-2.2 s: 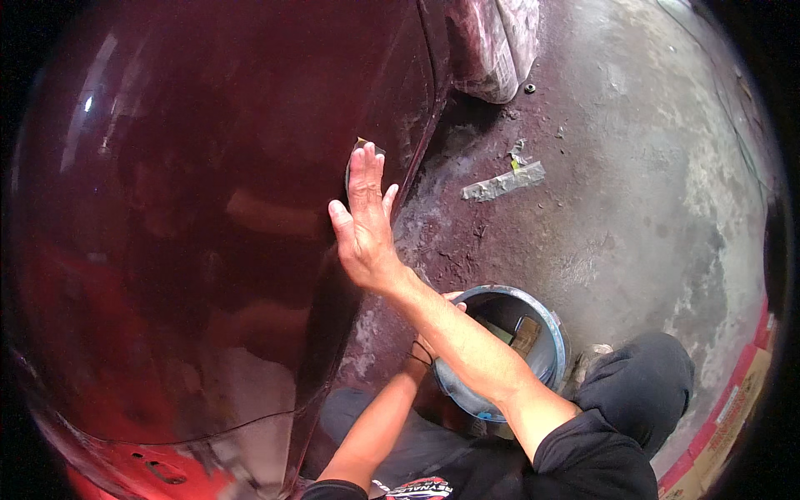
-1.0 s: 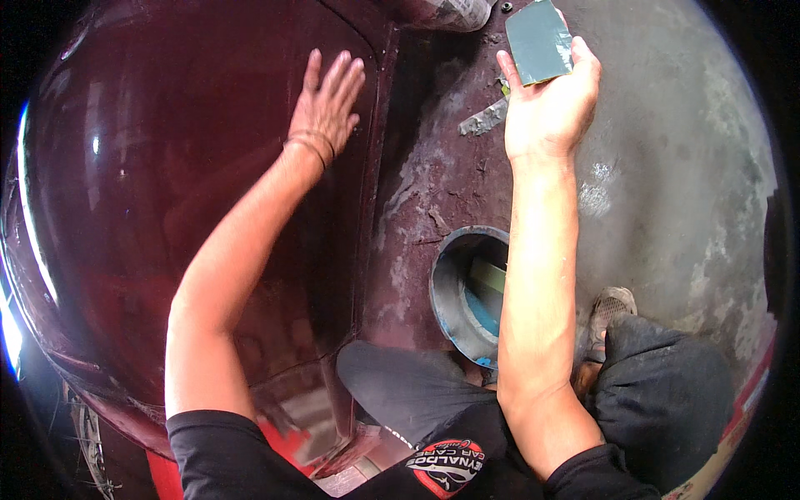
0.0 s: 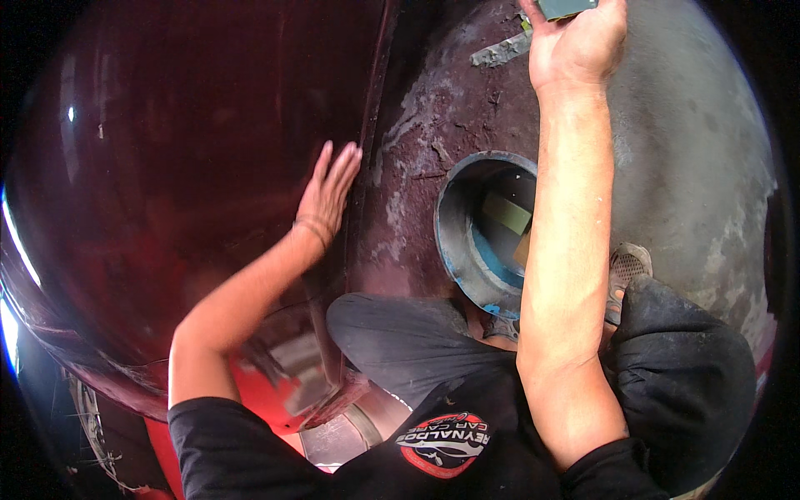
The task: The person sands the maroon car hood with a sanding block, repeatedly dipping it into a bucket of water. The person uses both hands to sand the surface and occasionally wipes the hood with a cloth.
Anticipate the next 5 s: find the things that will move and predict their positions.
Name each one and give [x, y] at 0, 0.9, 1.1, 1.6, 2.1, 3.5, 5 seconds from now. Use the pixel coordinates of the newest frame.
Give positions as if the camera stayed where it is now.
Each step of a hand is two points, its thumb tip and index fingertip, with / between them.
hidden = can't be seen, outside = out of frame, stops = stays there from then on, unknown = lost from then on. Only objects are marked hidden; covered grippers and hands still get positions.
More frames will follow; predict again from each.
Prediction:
sanding block wrapped in grey-green sandpaper: [565, 5] [487, 46] [505, 42] [296, 125] [310, 106] [304, 127] [43, 170]
left hand: [347, 201]/[362, 163] [559, 248]/[551, 244] [502, 200]/[499, 196] [117, 137]/[105, 94] [128, 129]/[113, 85] [127, 139]/[113, 95] [513, 164]/[503, 140]
right hand: outside [493, 30]/[498, 8] [519, 35]/[523, 15] [290, 141]/[308, 93] [295, 122]/[312, 76] [298, 144]/[310, 98] [59, 185]/[36, 155]

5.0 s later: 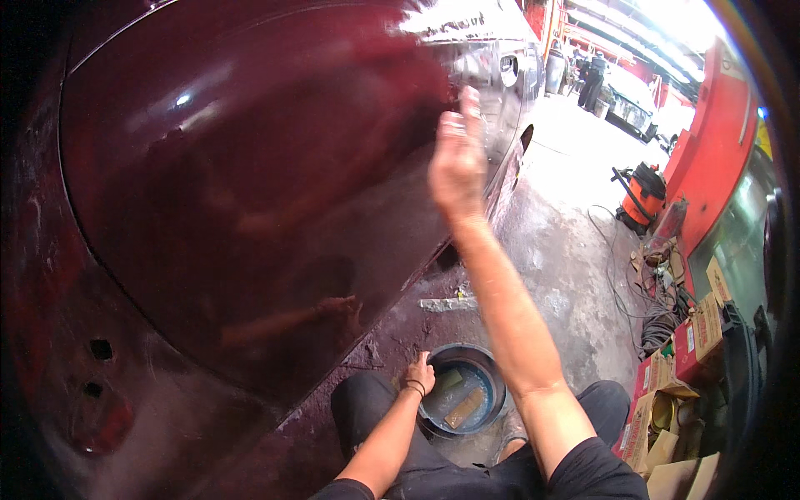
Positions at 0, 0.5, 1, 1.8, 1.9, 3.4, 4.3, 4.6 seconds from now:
sanding block wrapped in grey-green sandpaper: [462, 112] [471, 59] [447, 55] [406, 57] [475, 68] [433, 68] [435, 63] [467, 60]
left hand: [433, 365]/[429, 351] [428, 367]/[424, 356] [420, 373]/[414, 364] [416, 373]/[409, 363] [432, 373]/[427, 367] [428, 372]/[422, 365] stops
right hand: [445, 125]/[460, 95] [435, 76]/[447, 49] [410, 86]/[418, 50] [392, 94]/[397, 52] [449, 75]/[456, 47] [419, 95]/[421, 59] [421, 82]/[425, 47] [459, 69]/[464, 43]

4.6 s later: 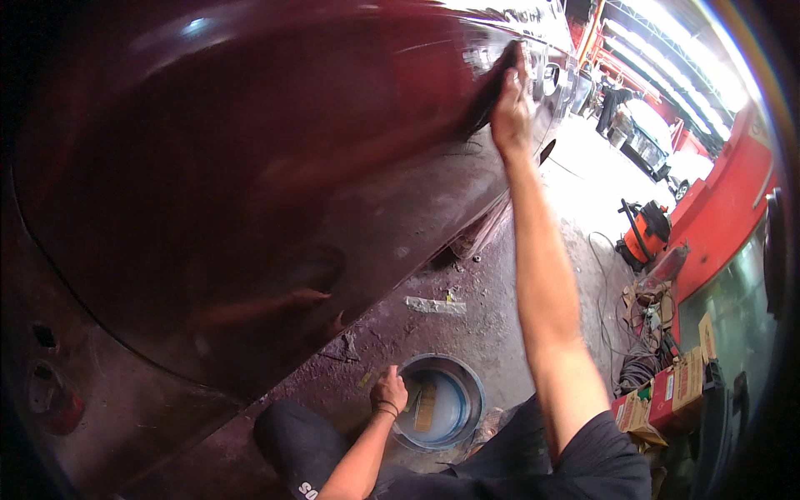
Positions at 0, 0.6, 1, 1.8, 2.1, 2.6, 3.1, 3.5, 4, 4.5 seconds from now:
sanding block wrapped in grey-green sandpaper: [518, 60] [481, 52] [476, 50] [427, 111] [511, 123] [499, 157] [469, 166] [478, 164] [474, 176] [471, 185]
left hand: [399, 376]/[395, 366] [397, 375]/[393, 367] [397, 374]/[393, 366] [381, 376]/[375, 365] [390, 379]/[385, 368] [396, 388]/[391, 377] [357, 320]/[373, 297] [287, 147]/[346, 104] [287, 144]/[346, 104] [282, 143]/[340, 101]
right hand: [508, 67]/[516, 41] [462, 75]/[477, 44] [456, 74]/[469, 32] [400, 154]/[426, 101] [490, 125]/[510, 107] [475, 163]/[495, 146] [441, 173]/[471, 157] [463, 170]/[483, 156] [455, 184]/[473, 171] [461, 185]/[475, 177]

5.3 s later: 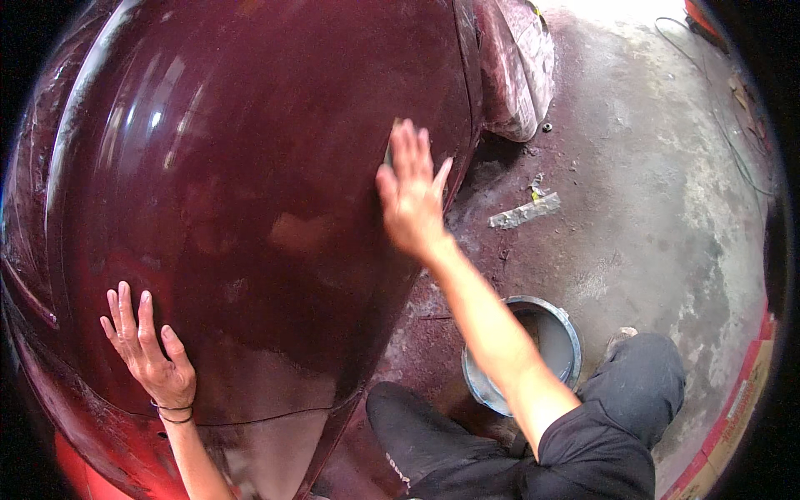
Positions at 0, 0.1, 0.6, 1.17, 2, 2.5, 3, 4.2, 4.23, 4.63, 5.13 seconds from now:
sanding block wrapped in grey-green sandpaper: [398, 145] [431, 71] [340, 115] [358, 37] [299, 94] [418, 206] [538, 329] [521, 269] [520, 272] [521, 275] [524, 278]
blue-grey plastic bucket: [521, 356] [521, 356] [521, 356] [521, 356] [521, 356] [521, 356] [521, 356] [521, 356] [562, 289] [561, 290] [554, 293]
left hand: [154, 328]/[142, 292] [156, 328]/[144, 291] [154, 331]/[141, 294] [161, 324]/[148, 287] [155, 335]/[142, 297] [243, 341]/[227, 312] [490, 332]/[484, 328] [516, 277]/[508, 258] [525, 281]/[517, 260] [572, 301]/[569, 296] [520, 265]/[518, 255]
right hand: [381, 173]/[400, 129] [414, 84]/[435, 55] [322, 164]/[330, 112] [325, 83]/[344, 37] [295, 145]/[288, 93] [421, 205]/[406, 170] [524, 341]/[542, 340] [545, 261]/[551, 250] [550, 255]/[555, 241] [557, 252]/[544, 221] [542, 249]/[539, 231]

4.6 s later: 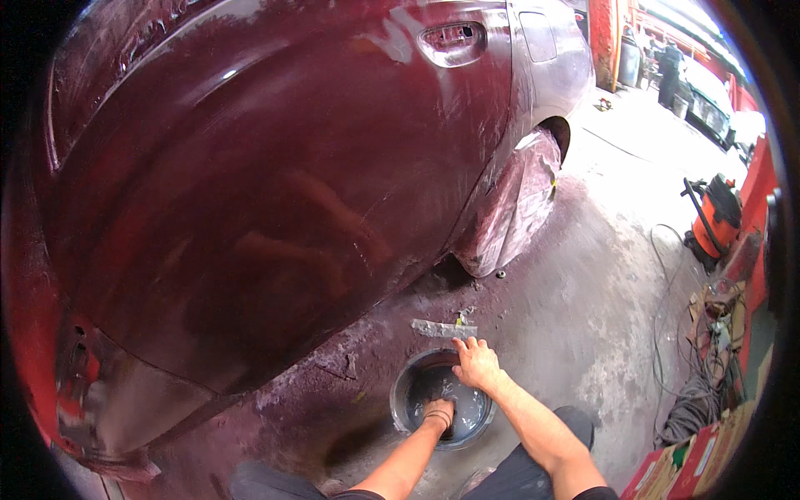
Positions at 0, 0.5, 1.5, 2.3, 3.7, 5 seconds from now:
sanding block wrapped in grey-green sandpaper: [419, 373] [419, 377] [394, 20] [332, 59] [387, 43] [300, 71]
left hand: [450, 413]/[450, 408] [421, 365]/[424, 358] [388, 54]/[410, 26] [339, 83]/[364, 46] [396, 81]/[411, 48] [333, 94]/[316, 47]
right hand: [455, 371]/[458, 343] [445, 363]/[450, 349] [445, 368]/[449, 357] [470, 369]/[472, 362] [481, 356]/[486, 344] [474, 358]/[475, 343]

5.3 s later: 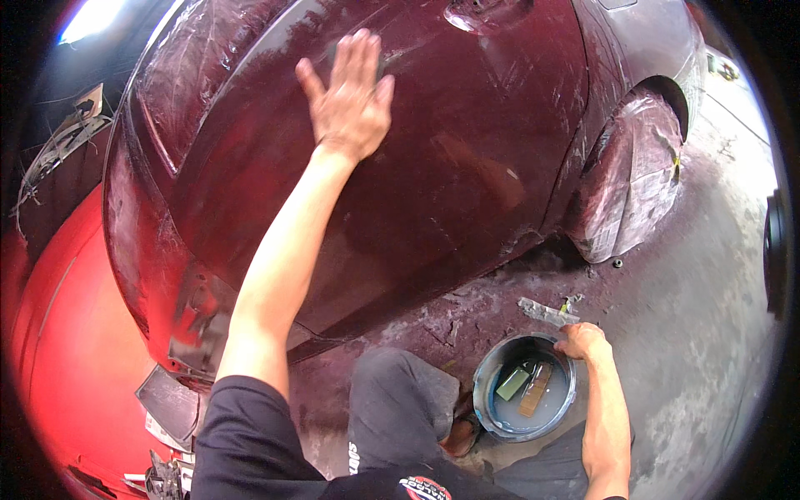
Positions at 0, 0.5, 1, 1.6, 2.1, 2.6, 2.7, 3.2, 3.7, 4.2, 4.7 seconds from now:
sanding block wrapped in grey-green sandpaper: [358, 60] [351, 64] [373, 60] [327, 92] [324, 87] [357, 67] [300, 111] [279, 115] outside hidden hidden
left hand: [385, 78]/[370, 37] [378, 83]/[368, 41] [404, 79]/[388, 37] [370, 105]/[352, 64] [363, 104]/[348, 63] [382, 89]/[378, 47] [332, 128]/[328, 85] [300, 134]/[304, 93] [461, 1]/outside outside outside
right hand: [557, 348]/[565, 332] [551, 348]/[560, 329] [549, 356]/[556, 336] [545, 354]/[551, 333] [544, 353]/[550, 333] [549, 352]/[554, 332] [551, 353]/[556, 332] [540, 349]/[546, 328] [534, 344]/[542, 326] stops

